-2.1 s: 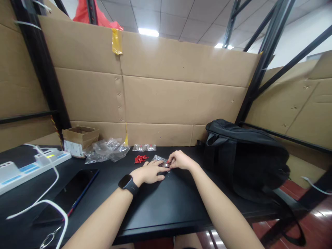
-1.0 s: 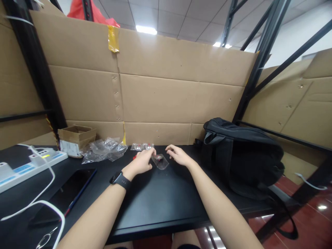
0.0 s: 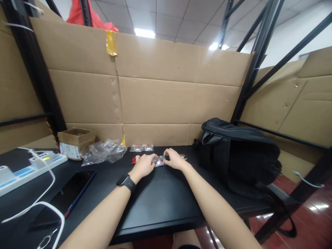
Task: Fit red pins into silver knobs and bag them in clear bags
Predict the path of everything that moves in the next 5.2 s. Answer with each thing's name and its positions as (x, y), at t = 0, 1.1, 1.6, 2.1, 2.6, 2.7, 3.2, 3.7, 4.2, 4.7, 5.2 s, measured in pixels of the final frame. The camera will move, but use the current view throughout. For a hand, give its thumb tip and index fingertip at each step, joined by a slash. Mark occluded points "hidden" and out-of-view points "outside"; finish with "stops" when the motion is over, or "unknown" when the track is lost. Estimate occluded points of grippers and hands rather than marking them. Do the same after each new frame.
clear plastic bag with silver knob: (159, 161) (159, 161) (159, 150) stops
silver knob: (183, 157) hidden hidden hidden (182, 157) (182, 157) (174, 149) (159, 150) (158, 150) stops
left hand: (152, 162)/(158, 158) (143, 148)/(144, 143) (140, 159)/(142, 156) (143, 155)/(144, 158) (151, 153)/(152, 154) (152, 155)/(153, 155) (156, 155)/(157, 153) (155, 152)/(156, 152) stops
right hand: (165, 161)/(163, 156) (163, 162)/(162, 156) (164, 151)/(161, 149) (162, 147)/(161, 144) (183, 162)/(180, 155) (183, 162)/(181, 155) (175, 155)/(172, 147) (157, 158)/(155, 147) (156, 158)/(156, 148) (155, 157)/(158, 151) (156, 153)/(157, 153)

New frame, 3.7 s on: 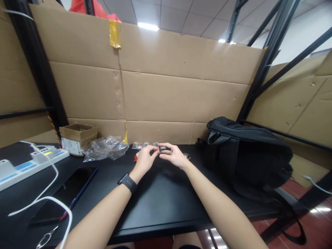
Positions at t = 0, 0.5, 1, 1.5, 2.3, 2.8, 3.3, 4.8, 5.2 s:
silver knob: (162, 149) (161, 149) (160, 148) (158, 150) (163, 164) (165, 166) stops
red pin: (157, 150) (156, 150) (155, 149) (158, 149) (163, 160) (165, 163) stops
silver knob: hidden hidden hidden hidden hidden (184, 155) (185, 155) (181, 152) (171, 151)
left hand: (158, 151)/(159, 150) (157, 151)/(158, 151) (157, 150)/(158, 149) (157, 150)/(157, 150) (162, 162)/(163, 161) (122, 156)/(125, 148) (122, 157)/(126, 150) (143, 153)/(144, 156) (149, 152)/(151, 152)
right hand: (161, 157)/(159, 145) (159, 157)/(160, 146) (158, 156)/(161, 150) (160, 152)/(160, 151) (165, 160)/(165, 161) (183, 161)/(179, 153) (186, 160)/(183, 153) (181, 156)/(178, 152) (171, 156)/(168, 150)

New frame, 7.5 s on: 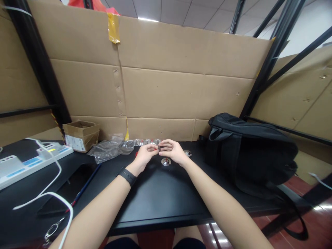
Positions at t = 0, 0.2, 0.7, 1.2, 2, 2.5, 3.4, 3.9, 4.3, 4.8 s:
silver knob: (166, 162) (166, 162) (166, 162) (166, 162) (166, 162) (166, 162) (166, 162) (165, 163) (167, 160) (164, 151)
silver knob: (160, 147) (159, 147) (160, 146) (159, 147) (160, 146) (160, 146) (159, 147) (157, 158) (157, 160) (158, 149)
red pin: (157, 148) (157, 148) (157, 147) (157, 148) (158, 147) (158, 147) (160, 148) (157, 156) (157, 157) hidden
left hand: (161, 150)/(159, 149) (160, 149)/(158, 147) (161, 147)/(161, 147) (161, 148)/(162, 149) (161, 149)/(161, 146) (158, 148)/(159, 147) (157, 148)/(162, 145) (157, 155)/(159, 157) (156, 157)/(157, 158) (156, 148)/(157, 149)
right hand: (160, 156)/(161, 145) (159, 155)/(161, 144) (160, 153)/(162, 143) (159, 155)/(160, 142) (160, 154)/(162, 140) (160, 151)/(162, 144) (163, 149)/(162, 151) (166, 161)/(164, 155) (170, 159)/(167, 160) (166, 153)/(163, 151)

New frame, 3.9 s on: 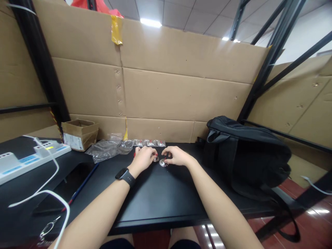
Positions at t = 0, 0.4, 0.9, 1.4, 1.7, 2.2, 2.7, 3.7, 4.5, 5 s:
silver knob: (163, 163) (165, 161) (163, 152) (161, 148) (160, 151) (161, 153) (164, 152) (167, 147) (171, 146) (161, 149)
red pin: hidden hidden hidden hidden hidden hidden (161, 156) (165, 150) (168, 150) hidden
silver knob: (156, 158) (155, 161) (156, 150) (158, 148) (159, 151) (161, 153) (163, 151) (167, 146) (170, 146) (161, 149)
clear plastic bag: (126, 147) (126, 147) (126, 147) (126, 147) (126, 147) (126, 147) (127, 145) (145, 139) (153, 152) (153, 152)
clear plastic bag: hidden hidden hidden hidden hidden hidden hidden hidden (135, 164) (140, 169)
left hand: (156, 156)/(157, 158) (154, 157)/(155, 159) (155, 149)/(156, 150) (158, 149)/(158, 149) (159, 151)/(158, 152) (162, 155)/(161, 156) (128, 153)/(129, 145) (147, 144)/(150, 144) (134, 157)/(132, 148) (137, 166)/(136, 157)
right hand: (165, 161)/(162, 156) (168, 160)/(165, 161) (164, 154)/(161, 151) (160, 148)/(160, 145) (160, 152)/(157, 147) (163, 159)/(160, 151) (163, 158)/(162, 150) (167, 152)/(167, 145) (170, 152)/(169, 145) (160, 156)/(159, 147)

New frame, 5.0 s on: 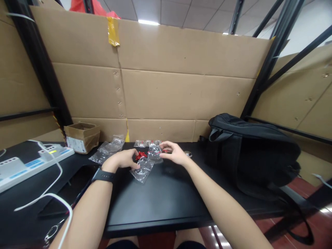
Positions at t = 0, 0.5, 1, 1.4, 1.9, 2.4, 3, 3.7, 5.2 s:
silver knob: (162, 149) (165, 152) (170, 150) (171, 158) (166, 160) (164, 161) (166, 165) (167, 166) (165, 161)
silver knob: (162, 149) (164, 151) (170, 150) (171, 157) (166, 159) (164, 160) (166, 164) (167, 165) (165, 160)
clear plastic bag: (155, 152) (162, 158) (161, 156) (160, 156) (160, 156) (159, 156) (162, 159) stops
clear plastic bag: (142, 170) (132, 162) (122, 153) stops
right hand: (161, 157)/(160, 147) (162, 160)/(161, 153) (171, 158)/(170, 151) (169, 167)/(171, 160) (166, 165)/(166, 160) (167, 165)/(164, 159) (172, 169)/(166, 164) (173, 170)/(167, 165) (169, 165)/(167, 159)

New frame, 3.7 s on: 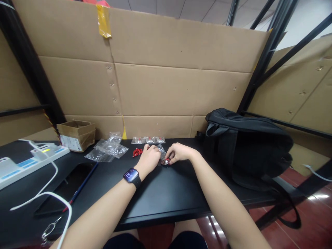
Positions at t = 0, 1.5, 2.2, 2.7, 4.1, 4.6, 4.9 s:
silver knob: (165, 162) (162, 157) (161, 154) (161, 153) (161, 154) (161, 152) (164, 151)
silver knob: (165, 161) (162, 157) (161, 154) (161, 153) (161, 153) (161, 151) (164, 151)
left hand: (161, 156)/(160, 160) (157, 156)/(159, 155) (158, 160)/(162, 154) (158, 161)/(163, 152) (156, 154)/(159, 149) (158, 155)/(158, 155) (157, 152)/(158, 148)
right hand: (171, 165)/(165, 161) (167, 161)/(165, 155) (164, 157)/(162, 152) (164, 155)/(162, 148) (167, 155)/(164, 145) (164, 154)/(161, 152) (167, 156)/(164, 149)

